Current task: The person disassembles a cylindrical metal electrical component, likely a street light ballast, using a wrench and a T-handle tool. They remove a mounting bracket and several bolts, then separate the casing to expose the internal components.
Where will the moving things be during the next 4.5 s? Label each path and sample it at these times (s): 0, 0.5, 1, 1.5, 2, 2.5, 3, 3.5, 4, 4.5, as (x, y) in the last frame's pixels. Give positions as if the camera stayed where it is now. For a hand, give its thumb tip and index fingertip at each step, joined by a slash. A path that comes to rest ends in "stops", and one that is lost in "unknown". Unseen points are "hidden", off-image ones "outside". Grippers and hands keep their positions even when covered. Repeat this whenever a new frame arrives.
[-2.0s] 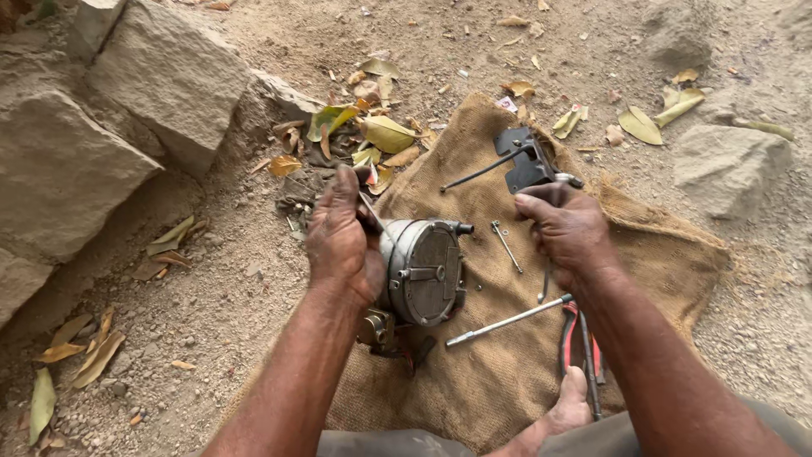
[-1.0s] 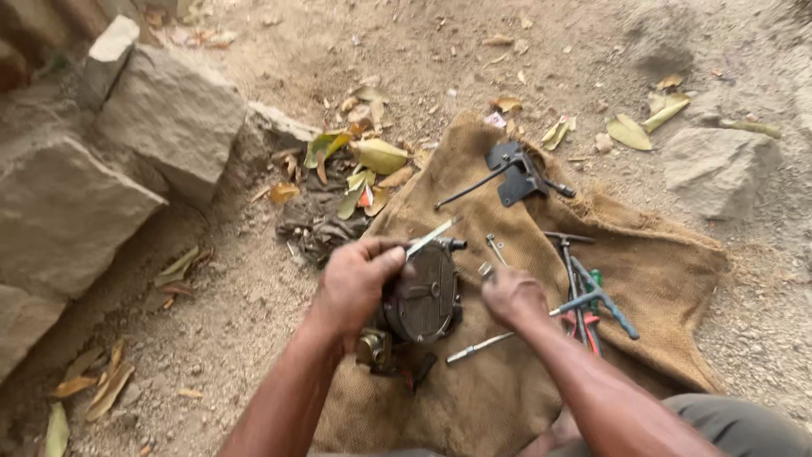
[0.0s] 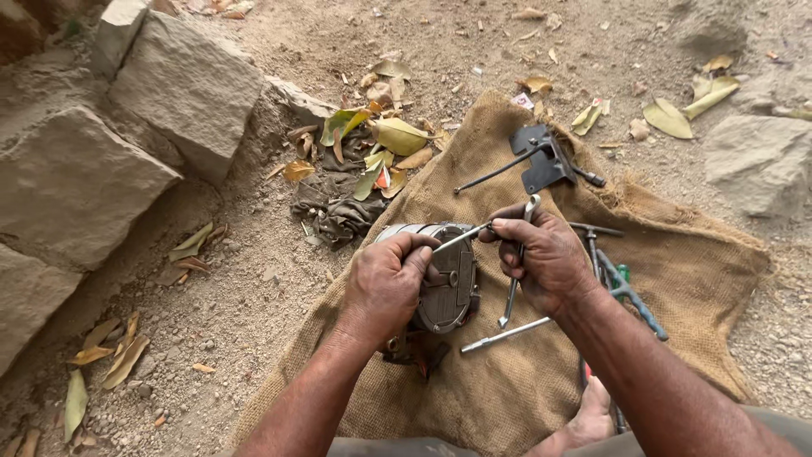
cylindrical metal component: (438, 279) (438, 279) (438, 279) (438, 279) (438, 279) (438, 279) (438, 279) (438, 279) (424, 293) (423, 312)
silver ring wrench: (519, 260) (529, 227) (546, 239) (538, 241) (539, 243) (523, 228) (515, 238) (582, 209) (536, 218) (514, 255)
long silver bolt: (458, 239) (466, 246) (466, 249) (456, 259) (456, 263) (469, 270) (465, 265) (523, 239) (540, 297) (540, 297)
left hand: (427, 249)/(436, 246) (434, 258)/(446, 251) (430, 258)/(442, 252) (425, 260)/(438, 255) (427, 256)/(436, 252) (424, 257)/(441, 252) (423, 257)/(435, 253) (365, 220)/(370, 209) (406, 253)/(388, 232) (382, 252)/(387, 250)
right hand: (499, 222)/(501, 217) (491, 231)/(494, 225) (505, 226)/(507, 217) (492, 246)/(494, 231) (493, 234)/(491, 237) (494, 220)/(494, 255) (477, 250)/(494, 258) (549, 204)/(561, 226) (552, 180)/(534, 203) (553, 196)/(528, 213)

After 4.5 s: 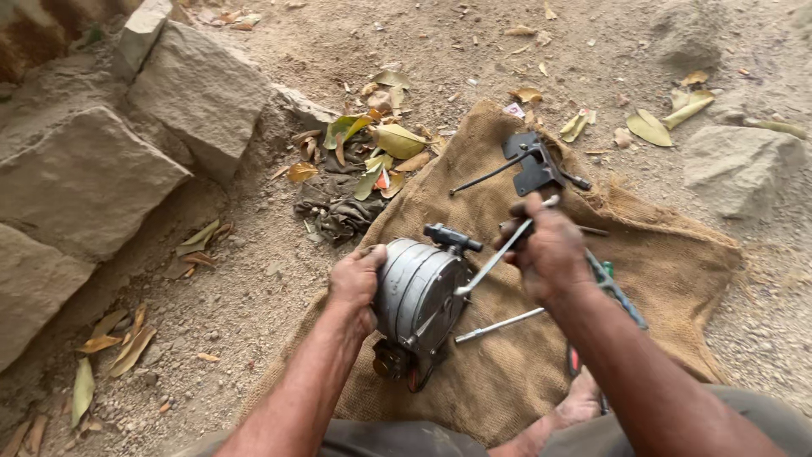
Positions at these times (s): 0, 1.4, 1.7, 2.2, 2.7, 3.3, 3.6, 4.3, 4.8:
cylindrical metal component: (421, 296) (423, 275) (420, 277) (427, 275) (407, 277) (410, 294) (416, 288) (435, 252) (431, 245)
silver ring wrench: (505, 248) (497, 244) (492, 237) (493, 233) (403, 290) (526, 199) (491, 211) (496, 198) (519, 181)
left hand: (382, 246)/(387, 245) (472, 300)/(387, 229) (454, 288)/(381, 235) (463, 292)/(386, 232) (428, 285)/(380, 229) (390, 251)/(388, 247) (390, 255)/(392, 251) (386, 239)/(394, 238) (392, 225)/(399, 237)
right hand: (540, 193)/(518, 209) (517, 189)/(505, 204) (517, 193)/(507, 205) (515, 190)/(502, 203) (412, 291)/(417, 285) (508, 232)/(497, 230) (488, 233)/(476, 234) (503, 214)/(486, 220) (504, 193)/(500, 188)

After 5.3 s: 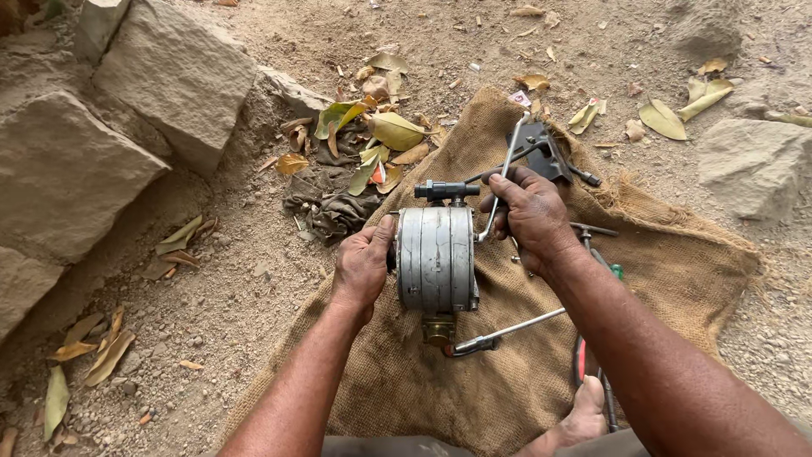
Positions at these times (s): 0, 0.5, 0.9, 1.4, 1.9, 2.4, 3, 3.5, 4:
silver ring wrench: (502, 178) (500, 169) (504, 162) (505, 169) (505, 169) (524, 240) (503, 250) (498, 248) (507, 247)
left hand: (388, 218)/(406, 241) (382, 234)/(387, 247) (375, 222)/(391, 245) (374, 222)/(390, 236) (389, 227)/(394, 245) (388, 221)/(397, 246) (387, 222)/(392, 251) (388, 224)/(391, 251) (370, 226)/(383, 249)
right hand: (497, 177)/(489, 180) (496, 181)/(484, 180) (496, 185)/(482, 182) (500, 185)/(485, 182) (500, 185)/(486, 183) (513, 205)/(517, 215) (485, 232)/(486, 234) (483, 239)/(482, 229) (495, 230)/(495, 229)

